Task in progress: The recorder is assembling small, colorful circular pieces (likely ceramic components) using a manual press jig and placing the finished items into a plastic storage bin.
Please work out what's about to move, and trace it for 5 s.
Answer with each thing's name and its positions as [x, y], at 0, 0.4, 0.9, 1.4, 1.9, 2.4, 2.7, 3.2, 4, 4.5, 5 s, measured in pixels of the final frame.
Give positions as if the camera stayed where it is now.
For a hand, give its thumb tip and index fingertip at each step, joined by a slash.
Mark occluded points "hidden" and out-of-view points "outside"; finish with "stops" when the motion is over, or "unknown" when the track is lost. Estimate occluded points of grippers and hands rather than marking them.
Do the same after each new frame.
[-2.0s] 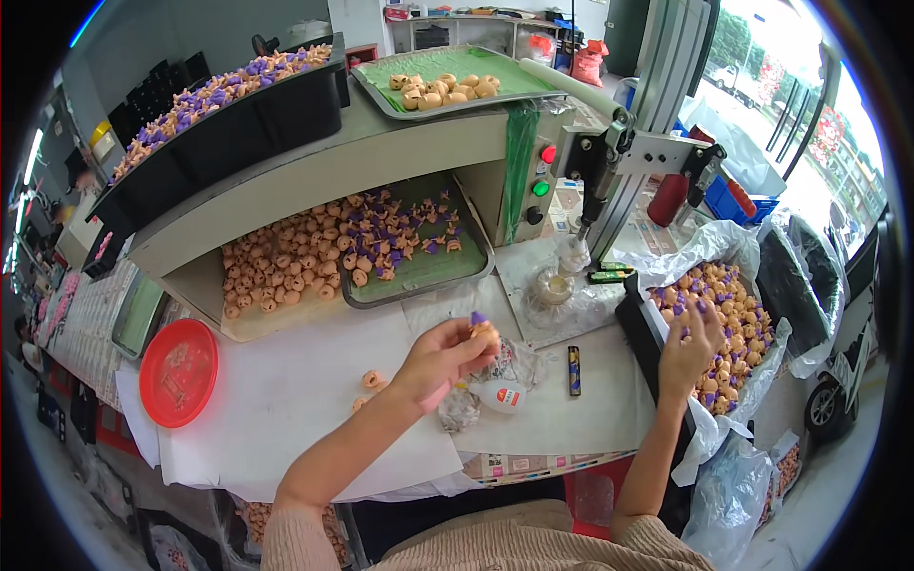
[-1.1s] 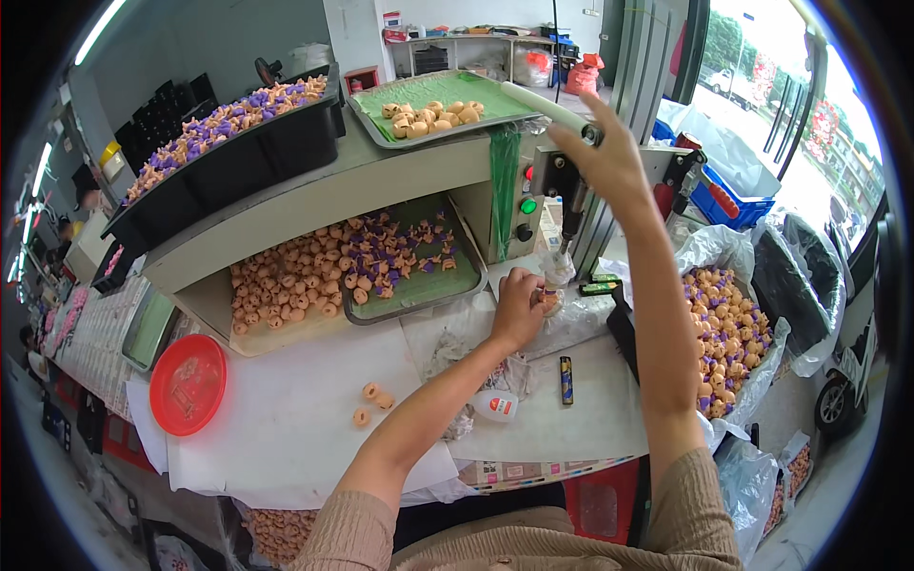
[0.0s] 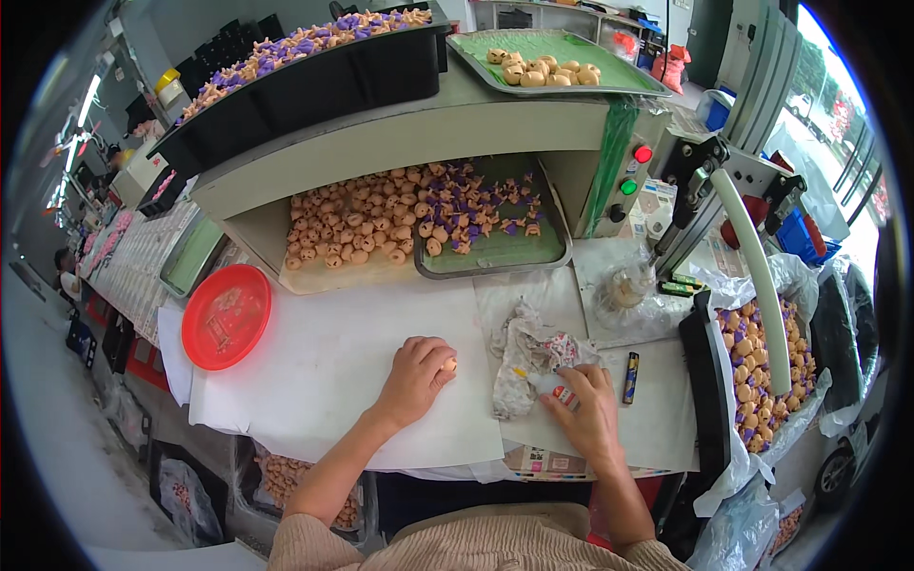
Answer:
white glue bottle with yellow tip: [558, 393] [576, 387] [562, 410] [555, 410] [566, 417] [561, 417] [565, 419] [570, 419] [545, 380] stops
round peach doll head: [447, 365] [457, 355] [493, 387] [496, 387] [498, 387] [502, 389] [502, 388] [502, 387] [468, 385] [439, 388] [435, 389]
round peach doll head: [462, 381] [470, 393] [481, 407] [481, 408] hidden hidden hidden hidden hidden hidden hidden
round peach doll head: [440, 397] [453, 410] [471, 428] [471, 429] [471, 428] [474, 429] [473, 428] [474, 427] [445, 425] [418, 428] [413, 431]
left hand: [453, 375]/[453, 350] [456, 363]/[463, 353] [477, 380]/[504, 381] [481, 386]/[505, 378] [486, 391]/[503, 374] [491, 394]/[506, 374] [490, 394]/[505, 373] [492, 392]/[508, 371] [445, 377]/[473, 376] [410, 385]/[436, 377] [405, 394]/[427, 377]
right hand: [552, 401]/[565, 374] [561, 400]/[581, 376] [538, 419]/[567, 396] [531, 416]/[555, 392] [539, 419]/[563, 399] [537, 419]/[561, 398] [540, 418]/[565, 398] [548, 417]/[571, 398] [531, 383]/[548, 369] [456, 243]/[455, 238] [446, 260]/[441, 249]

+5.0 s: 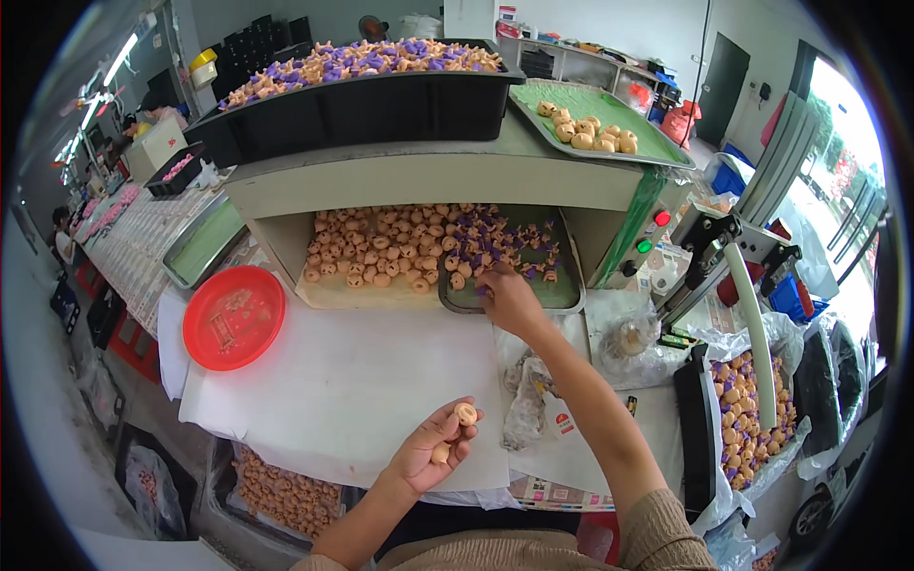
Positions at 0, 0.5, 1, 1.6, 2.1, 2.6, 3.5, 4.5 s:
white glue bottle with yellow tip: [560, 417] [560, 417] [560, 417] [560, 417] [560, 417] [560, 417] [560, 417] [590, 412]
small peach and purple doll: [630, 337] [630, 337] [630, 337] [630, 337] [630, 337] [649, 338] hidden hidden
round peach doll head: [466, 414] [502, 417] [522, 428] [517, 408] [525, 406] [549, 363] [634, 332] [627, 334]
round peach doll head: hidden [482, 429] [507, 434] [506, 415] hidden hidden hidden [568, 379]
round peach doll head: [440, 453] [480, 454] hidden hidden [528, 437] [570, 397] hidden [547, 416]
small purple doll body: [483, 290] [524, 405] [547, 416] [544, 393] [562, 387] [599, 344] hidden hidden
left hand: [450, 417]/[468, 401] [500, 423]/[510, 404] [529, 434]/[532, 416] [527, 409]/[532, 398] [548, 405]/[555, 392] [593, 363]/[597, 357] [658, 334]/[658, 320] [566, 375]/[579, 372]
right hand: [486, 295]/[482, 283] [525, 407]/[525, 397] [551, 416]/[552, 409] [670, 344]/[667, 335] [764, 243]/[766, 228] [682, 352]/[680, 337] [751, 322]/[760, 308] [585, 421]/[600, 401]

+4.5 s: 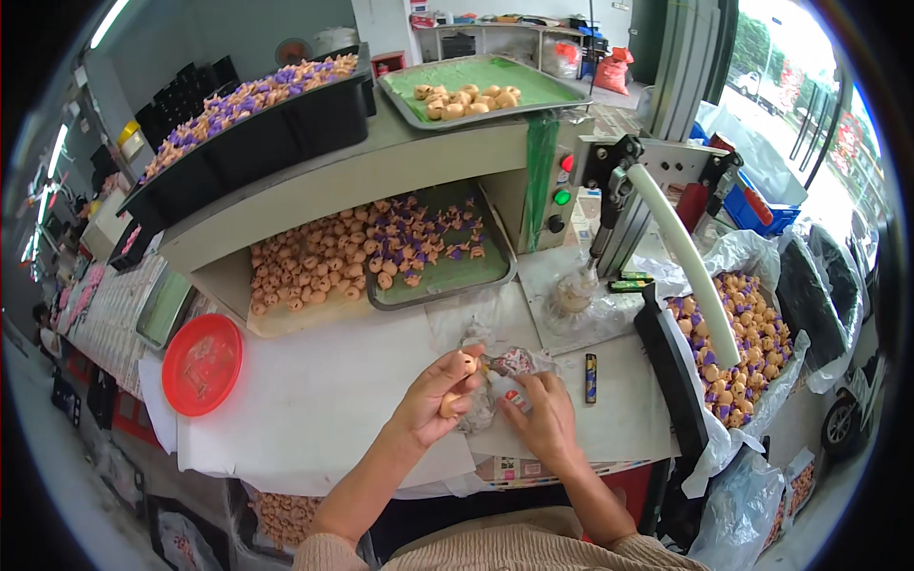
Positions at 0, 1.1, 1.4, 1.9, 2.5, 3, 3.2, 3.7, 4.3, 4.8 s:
white glue bottle with yellow tip: [510, 393] [529, 419] [521, 419] [519, 421] [519, 428] [519, 429] [521, 427] [528, 424] [505, 389] [503, 387]
round peach doll head: [466, 364] [428, 420] [429, 420] [429, 420] [432, 418] [433, 417] [433, 417] [431, 416] [409, 421] [390, 435]
round peach doll head: [450, 405] [412, 457] [412, 457] [411, 456] [413, 456] [415, 455] [415, 455] [413, 455] [392, 458] [375, 473]
left hand: [458, 361]/[480, 354] [420, 426]/[430, 405] [421, 425]/[431, 406] [422, 426]/[432, 406] [428, 429]/[431, 405] [429, 429]/[432, 404] [430, 429]/[433, 404] [428, 427]/[431, 404] [392, 422]/[417, 411] [374, 438]/[395, 423]
right hand: [508, 402]/[521, 379] [481, 430]/[502, 409] [473, 431]/[490, 414] [469, 429]/[486, 415] [474, 437]/[491, 420] [475, 436]/[492, 419] [477, 435]/[494, 417] [482, 431]/[499, 415] [477, 396]/[484, 378] [397, 287]/[396, 279]

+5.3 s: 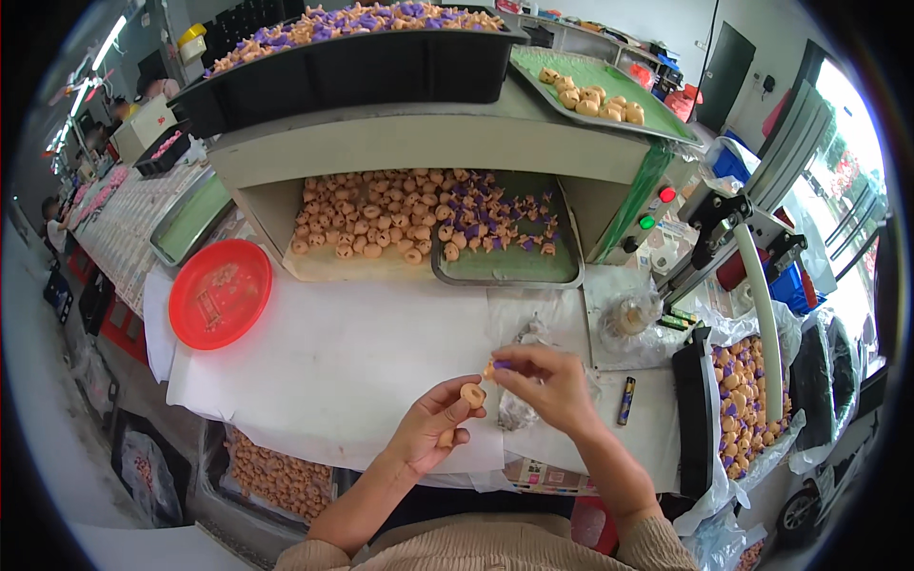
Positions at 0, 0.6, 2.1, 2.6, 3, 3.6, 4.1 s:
press lever with long white handle: [764, 314] [764, 314] [764, 314] [764, 314] [764, 314] [806, 231] [765, 313]
round peach doll head: [630, 315] [630, 315] [696, 326] hidden hidden hidden hidden
round peach doll head: [471, 395] [504, 409] [514, 368] [610, 317] [639, 315] stops
round peach doll head: [446, 437] hidden [548, 402] hidden hidden hidden [569, 341]
small purple doll body: [496, 367] [537, 398] [574, 348] [650, 302] hidden hidden hidden
left hand: [463, 403]/[473, 380] [520, 416]/[521, 394] [576, 368]/[585, 352] [657, 317]/[652, 312] [671, 316]/[666, 302] [663, 324]/[661, 305] [572, 332]/[579, 320]
right hand: [498, 372]/[496, 353] [539, 409]/[538, 390] [703, 337]/[703, 325] [751, 366]/[754, 353] [729, 366]/[729, 355] [851, 219]/[837, 201] [616, 404]/[631, 378]

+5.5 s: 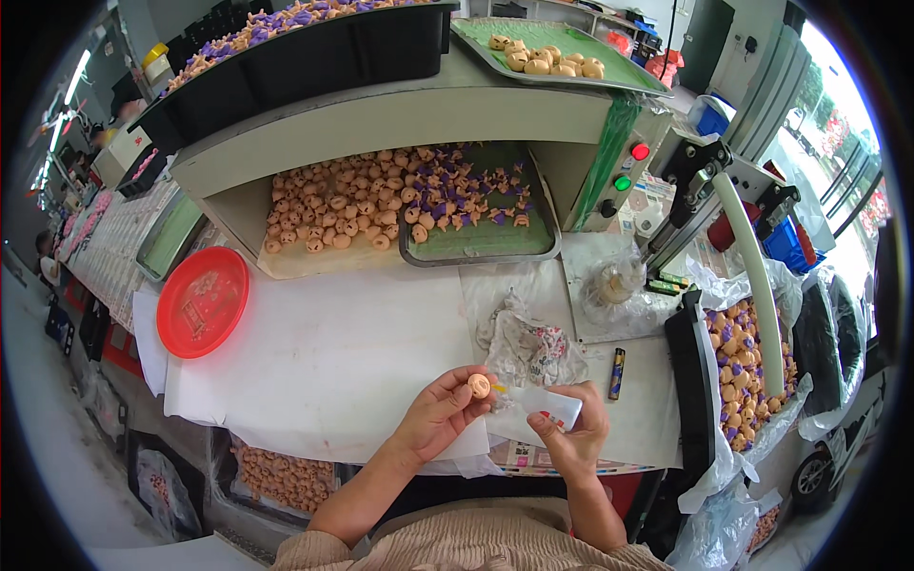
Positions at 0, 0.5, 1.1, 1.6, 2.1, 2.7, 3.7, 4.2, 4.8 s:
white glue bottle with yellow tip: [548, 407] [542, 405] [544, 410] [545, 413] [549, 412] [555, 396] [533, 370] stops
round peach doll head: [478, 385] [480, 385] [482, 384] [482, 383] [483, 382] [475, 382] [404, 394] [416, 376] [472, 400]
small purple doll body: hidden hidden hidden hidden hidden hidden [430, 214] [449, 337] [492, 393]
left hand: [467, 387]/[483, 368] [470, 388]/[485, 369] [474, 390]/[485, 369] [476, 391]/[485, 368] [476, 390]/[486, 368] [466, 387]/[478, 367] [384, 399]/[404, 377] [399, 382]/[415, 359] [466, 409]/[473, 384]

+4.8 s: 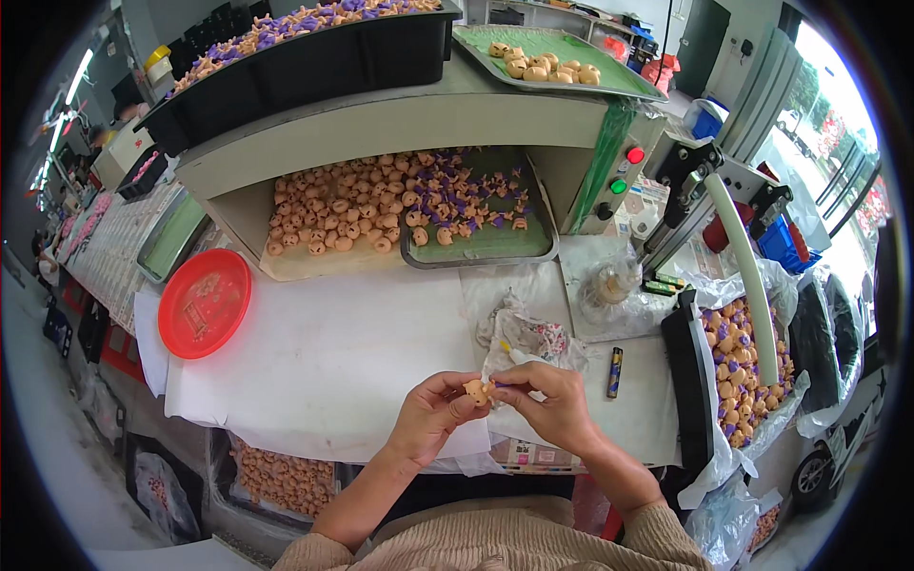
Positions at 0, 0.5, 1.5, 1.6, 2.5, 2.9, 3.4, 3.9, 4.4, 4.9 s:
white glue bottle with yellow tip: [520, 357] [520, 357] [520, 357] [520, 357] [520, 357] [520, 357] [520, 357] [520, 357] [534, 370] [538, 370]
press lever with long white handle: [748, 270] [748, 270] [748, 270] [748, 270] [748, 270] [685, 81] [746, 271] stops
round peach doll head: [610, 283] [610, 283] [629, 276] [633, 280] hidden hidden hidden hidden hidden hidden
round peach doll head: [476, 393] [496, 392] [471, 358] [490, 358] [632, 280] [639, 281] [617, 278] stops
small purple doll body: [496, 384] [511, 383] [486, 340] [508, 339] [636, 269] [642, 272] hidden hidden hidden hidden
left hand: [470, 400]/[477, 377] [491, 396]/[494, 380] [472, 357]/[478, 341] [492, 356]/[500, 339] [642, 285]/[637, 266] [643, 289]/[638, 273] [689, 404]/[728, 404] [496, 554]/outside [436, 240]/[440, 217] [471, 232]/[466, 213]
right hand: [500, 396]/[498, 379] [516, 387]/[514, 371] [635, 287]/[643, 271] [640, 290]/[645, 277] [730, 308]/[731, 295] [724, 93]/[724, 86] [773, 348]/[782, 295] [654, 354]/[672, 328] [574, 377]/[576, 358] [580, 382]/[580, 365]

